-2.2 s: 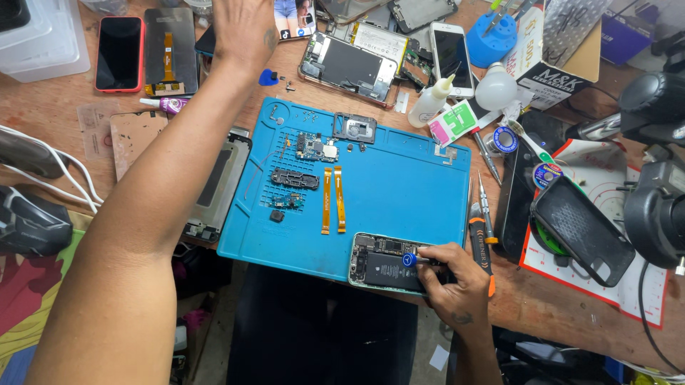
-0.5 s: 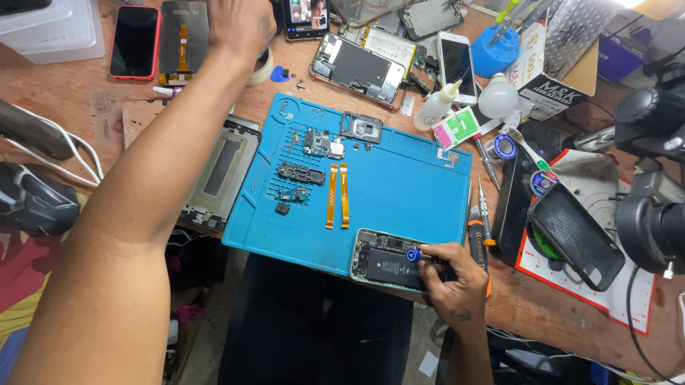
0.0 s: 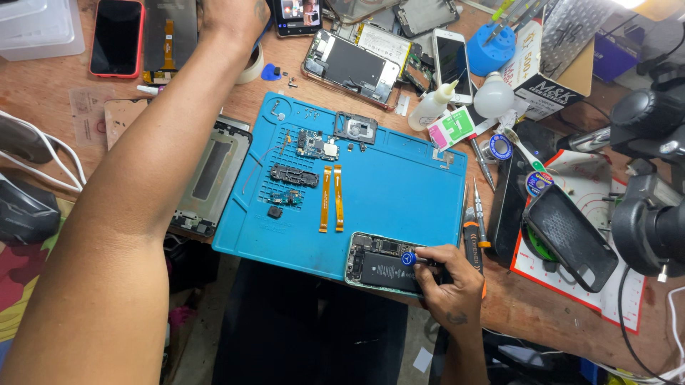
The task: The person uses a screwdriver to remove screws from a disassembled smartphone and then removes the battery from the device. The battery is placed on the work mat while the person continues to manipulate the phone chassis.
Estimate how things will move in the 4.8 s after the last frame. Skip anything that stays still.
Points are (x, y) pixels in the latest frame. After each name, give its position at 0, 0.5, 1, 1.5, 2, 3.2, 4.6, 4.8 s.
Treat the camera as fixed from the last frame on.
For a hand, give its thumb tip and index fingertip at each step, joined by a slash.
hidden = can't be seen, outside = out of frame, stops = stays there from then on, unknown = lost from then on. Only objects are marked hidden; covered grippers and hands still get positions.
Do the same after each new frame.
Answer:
precision screwdriver with blue cap: (416, 260) (418, 259) (427, 260) (414, 261) (411, 258) (407, 264) (436, 261) (438, 264)
right hand: (416, 260)/(421, 249) (422, 261)/(426, 250) (428, 261)/(431, 251) (413, 262)/(423, 245) (413, 259)/(418, 243) (408, 264)/(414, 247) (433, 261)/(441, 248) (434, 260)/(442, 250)

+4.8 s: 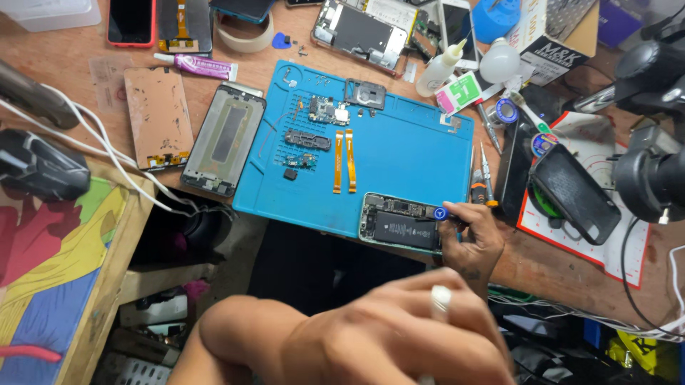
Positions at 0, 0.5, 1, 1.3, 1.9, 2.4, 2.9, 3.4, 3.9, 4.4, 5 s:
black phone battery: (405, 230) (405, 230) (405, 230) (405, 230) (405, 230) (405, 230) (405, 230) (405, 230) (415, 228) (430, 217) (421, 138)
precision screwdriver with blue cap: (444, 216) (446, 214) (454, 214) (456, 209) (467, 206) (503, 207) (507, 228) (497, 228) (472, 207) stops
left hand: outside outside (431, 232)/(427, 219) (424, 235)/(425, 212) (426, 231)/(421, 216) (425, 220)/(419, 214) (425, 219)/(420, 214) (424, 217)/(418, 213) (425, 217)/(422, 212) (402, 209)/(405, 192) (359, 215)/(361, 205)
right hand: (440, 214)/(449, 203) (438, 214)/(447, 205) (440, 212)/(449, 202) (441, 210)/(450, 201) (450, 209)/(458, 203) (474, 214)/(479, 211) (473, 230)/(484, 219) (469, 228)/(482, 206) (455, 226)/(465, 208) (463, 221)/(470, 202) (445, 145)/(451, 127)

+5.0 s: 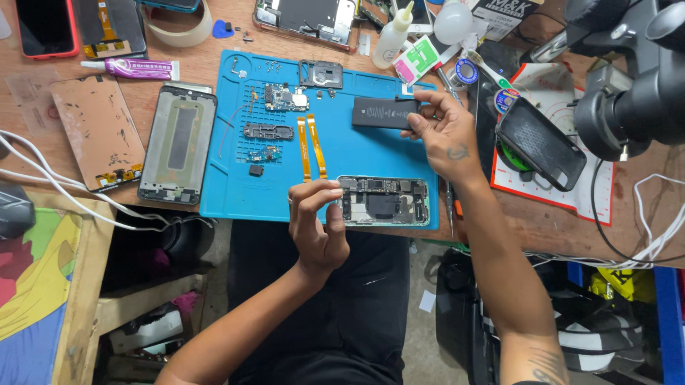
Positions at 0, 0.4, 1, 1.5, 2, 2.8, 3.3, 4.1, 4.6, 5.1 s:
opened phone chassis with mint edge: (383, 202) (383, 202) (383, 202) (383, 202) (383, 202) (383, 202) (387, 202) (397, 202) (401, 192) (401, 194)
black phone battery: (385, 113) (377, 124) (360, 131) (356, 133) (340, 139) stops
left hand: (335, 203)/(335, 193) (328, 201)/(328, 193) (328, 200)/(329, 193) (328, 200)/(330, 194) (328, 201)/(331, 195) (329, 200)/(331, 193) (339, 198)/(340, 187) (335, 199)/(337, 194) (338, 200)/(342, 196) (345, 206)/(350, 201)
right hand: (410, 117)/(413, 97) (396, 146)/(404, 115) (365, 170)/(394, 147) (347, 166)/(357, 124) (335, 169)/(345, 132) (388, 238)/(391, 167) (389, 241)/(402, 171) (395, 239)/(417, 172) (381, 222)/(424, 177) (379, 229)/(421, 180)

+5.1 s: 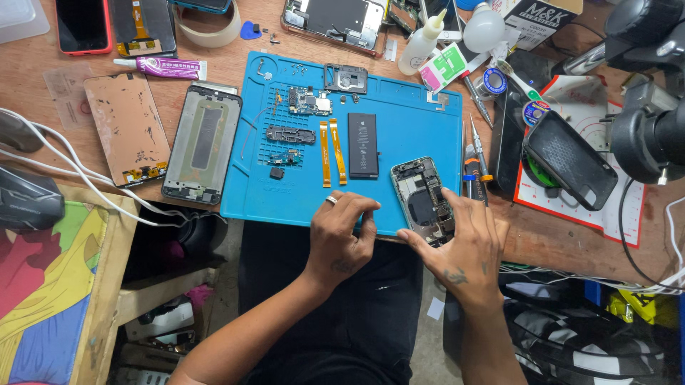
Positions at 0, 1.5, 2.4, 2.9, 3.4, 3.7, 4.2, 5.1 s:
opened phone chassis with mint edge: (424, 202) (419, 208) (405, 201) (400, 205) (400, 203) (395, 207) stops
left hand: (367, 212)/(373, 208) (392, 219)/(401, 195) (399, 243)/(386, 191) (385, 240)/(389, 189) (394, 238)/(385, 185) stops
right hand: (399, 237)/(446, 190) (415, 273)/(444, 221) (413, 258)/(434, 213) (429, 218)/(443, 201) stops

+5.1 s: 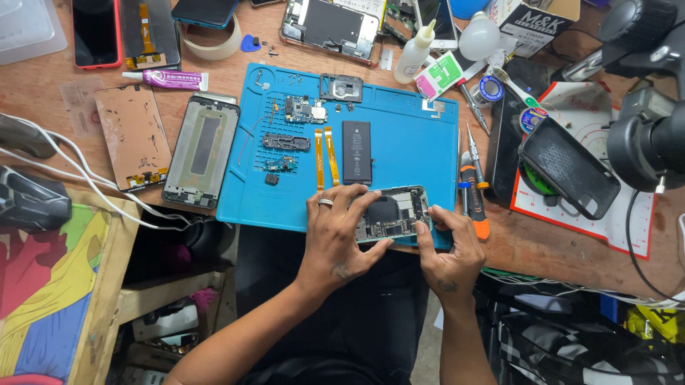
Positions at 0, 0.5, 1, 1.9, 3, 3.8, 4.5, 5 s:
precision screwdriver with blue cap: (464, 204) (464, 204) (464, 204) (464, 204) (464, 204) (464, 204) (488, 198) (492, 200)
left hand: (389, 243)/(376, 193) (389, 241)/(374, 193) (388, 241)/(373, 192) (390, 243)/(374, 197) (392, 240)/(378, 195) (392, 244)/(380, 196) (384, 217)/(383, 201) unknown
right hand: (418, 222)/(434, 208) (418, 221)/(434, 206) (421, 220)/(436, 205) (422, 219)/(437, 207) (426, 219)/(441, 206) (458, 220)/(475, 202) (474, 201)/(486, 196) (480, 204)/(490, 200)

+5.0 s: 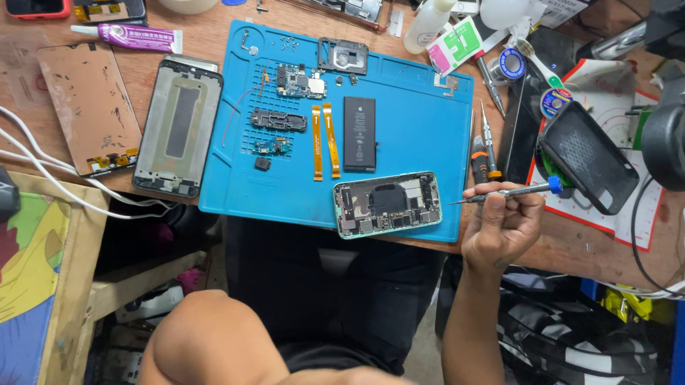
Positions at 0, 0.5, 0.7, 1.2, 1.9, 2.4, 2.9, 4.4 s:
precision screwdriver with blue cap: (510, 192) (503, 187) (502, 184) (499, 186) (497, 184) (477, 194) (488, 188) (510, 191)
right hand: (495, 197)/(505, 192) (490, 190)/(503, 182) (488, 188)/(507, 175) (479, 192)/(504, 175) (471, 194)/(560, 179) (452, 198)/(524, 181) (461, 193)/(541, 179) (487, 193)/(569, 187)

